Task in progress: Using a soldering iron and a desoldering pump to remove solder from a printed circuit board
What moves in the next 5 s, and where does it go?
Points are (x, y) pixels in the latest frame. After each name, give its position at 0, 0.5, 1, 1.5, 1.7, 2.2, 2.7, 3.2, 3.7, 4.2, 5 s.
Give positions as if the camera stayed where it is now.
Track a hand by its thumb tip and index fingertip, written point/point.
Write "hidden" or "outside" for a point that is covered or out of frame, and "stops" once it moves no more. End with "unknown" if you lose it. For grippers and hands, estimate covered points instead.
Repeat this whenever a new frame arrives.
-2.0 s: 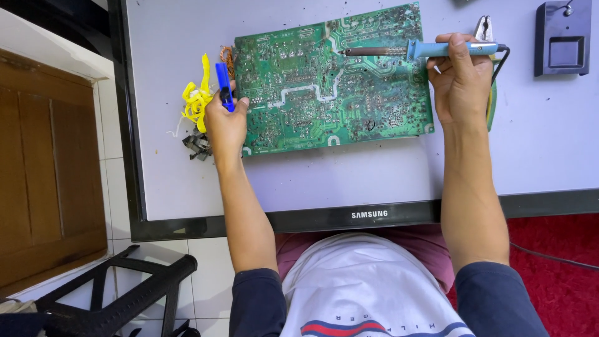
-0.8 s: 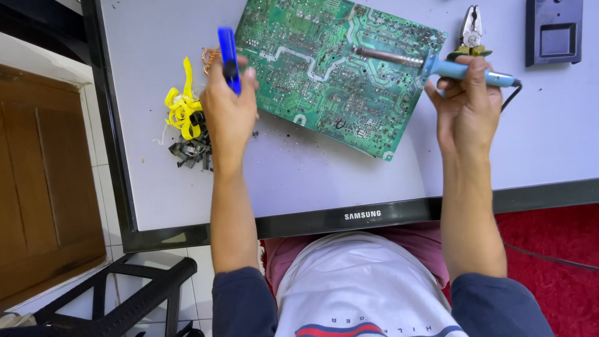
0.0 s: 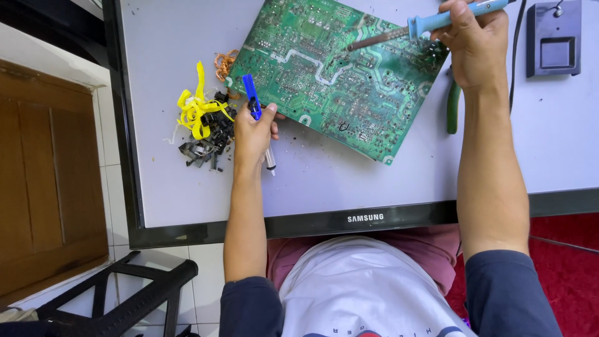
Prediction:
light blue soldering iron: (426, 24) (437, 51) (420, 65) (401, 78) (388, 82) (394, 90) (393, 88) (391, 83) (393, 85) stops
blue and silver desoldering pump: (257, 117) (246, 93) (242, 74) (233, 96) (241, 108) (251, 100) (228, 103) (238, 109) (244, 108) stops
left hand: (273, 105)/(270, 106) (262, 84)/(257, 85) (254, 66)/(245, 59) (218, 82)/(245, 85) (204, 102)/(252, 109) (241, 91)/(268, 92) (229, 97)/(228, 88) (248, 101)/(238, 95) (254, 99)/(247, 99) stops
right hand: (457, 6)/(442, 12) (466, 29)/(456, 41) (451, 44)/(441, 54) (430, 46)/(427, 60) (415, 52)/(406, 68) (424, 58)/(412, 72) (417, 58)/(414, 71) (416, 54)/(412, 66) (415, 55)/(413, 66) (414, 56)/(415, 67) (411, 58)/(411, 68)

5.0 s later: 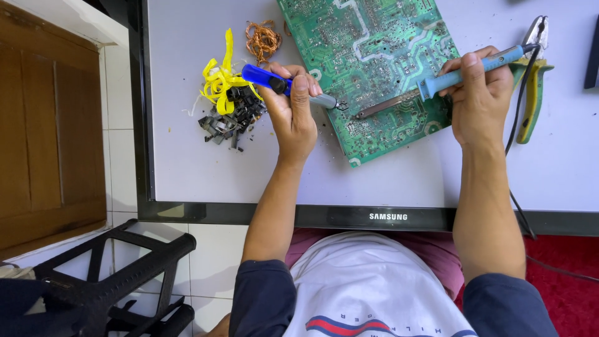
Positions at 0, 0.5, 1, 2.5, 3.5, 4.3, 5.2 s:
light blue soldering iron: (440, 83) (435, 87) (446, 83) (444, 91) (441, 98) (445, 90) (444, 90)
right hand: (471, 53)/(467, 64) (462, 59)/(464, 68) (479, 50)/(473, 65) (476, 63)/(477, 69) (473, 73)/(476, 75) (477, 61)/(478, 68) (476, 61)/(476, 68)

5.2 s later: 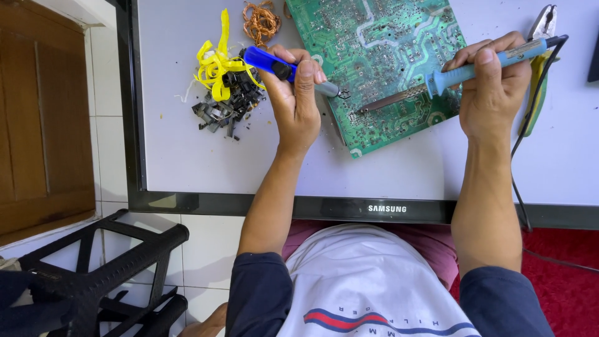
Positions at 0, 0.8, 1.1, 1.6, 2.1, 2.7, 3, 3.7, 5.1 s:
light blue soldering iron: (450, 79) (453, 77) (452, 81) (451, 82) (451, 88) (475, 77) (460, 77) (451, 71) (446, 71)
blue and silver desoldering pump: (291, 74) (300, 71) (302, 69) (298, 73) (316, 76) (341, 87) (333, 87) (318, 103) (320, 84)
left hand: (305, 64)/(295, 61) (319, 68)/(309, 56) (320, 68)/(311, 56) (316, 72)/(305, 59) (334, 76)/(323, 63) (361, 92)/(354, 80) (353, 89)/(347, 78) (295, 105)/(325, 120) (313, 77)/(333, 84)
right hand: (486, 48)/(484, 56) (489, 47)/(488, 54) (484, 54)/(486, 57) (484, 55)/(488, 58) (477, 67)/(486, 62) (519, 42)/(522, 45) (500, 41)/(504, 44) (477, 47)/(485, 46) (467, 44)/(472, 51)

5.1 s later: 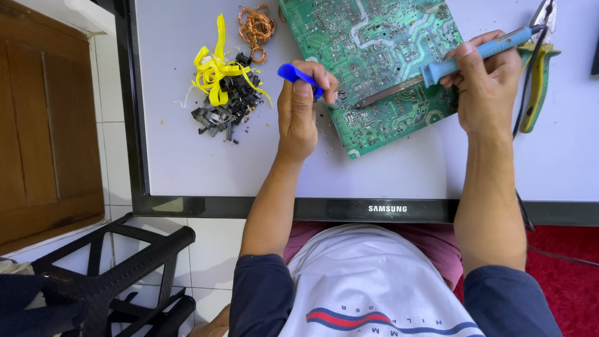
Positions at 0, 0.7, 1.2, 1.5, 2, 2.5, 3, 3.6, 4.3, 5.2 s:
light blue soldering iron: (443, 69) (446, 68) (443, 69) (443, 70) (440, 70) (441, 69) (441, 71) (441, 72) (438, 89) (439, 87)
right hand: (463, 41)/(468, 48) (468, 38)/(473, 46) (463, 41)/(469, 49) (465, 41)/(469, 49) (463, 43)/(465, 50) (463, 41)/(467, 49) (459, 48)/(465, 52) (454, 56)/(467, 51) (449, 81)/(469, 69) (446, 66)/(468, 69)

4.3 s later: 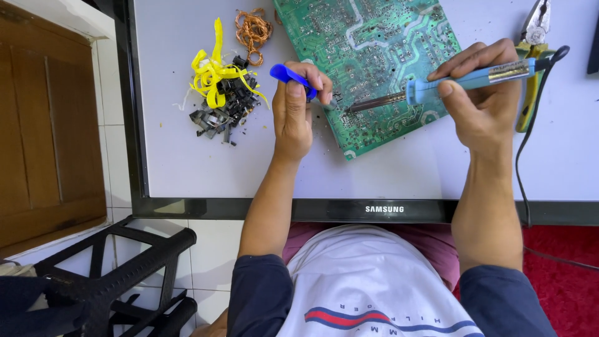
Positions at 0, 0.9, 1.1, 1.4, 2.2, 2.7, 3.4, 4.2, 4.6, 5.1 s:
light blue soldering iron: (431, 89) (432, 87) (432, 83) (445, 69) (432, 91) (440, 68) stops
right hand: (442, 81)/(462, 69) (439, 66)/(460, 69) (446, 59)/(466, 68) (472, 43)/(477, 54) (439, 74)/(462, 70) (465, 40)/(468, 50) (467, 40)/(472, 51) stops

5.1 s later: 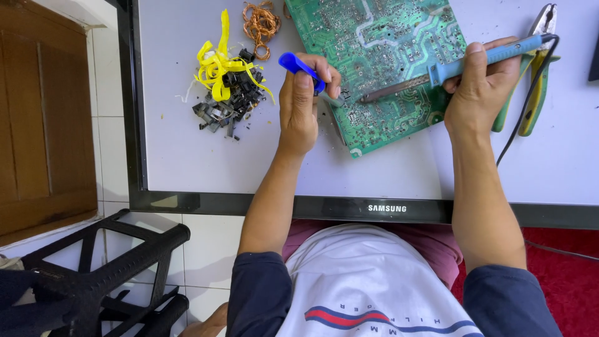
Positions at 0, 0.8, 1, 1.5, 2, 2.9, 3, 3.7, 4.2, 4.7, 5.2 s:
light blue soldering iron: (450, 69) (445, 71) (448, 71) (445, 72) (440, 72) (433, 75) (432, 74) (440, 74) (445, 74) (435, 77) (446, 78)
blue and silver desoldering pump: (314, 81) (314, 80) (313, 79) (312, 79) (311, 78) (301, 77) stops
left hand: (306, 74)/(329, 80) (306, 73)/(327, 80) (304, 74)/(327, 79) (303, 73)/(326, 79) (301, 71)/(324, 77) (290, 70)/(312, 72) (288, 70)/(312, 71) (294, 72)/(317, 75) stops
right hand: (476, 41)/(483, 53) (472, 42)/(477, 56) (474, 42)/(479, 55) (470, 44)/(476, 55) (465, 44)/(470, 57) (457, 46)/(462, 55) (455, 47)/(461, 56) (467, 48)/(475, 61) (471, 46)/(479, 55) (462, 48)/(467, 58) (471, 49)/(476, 55)

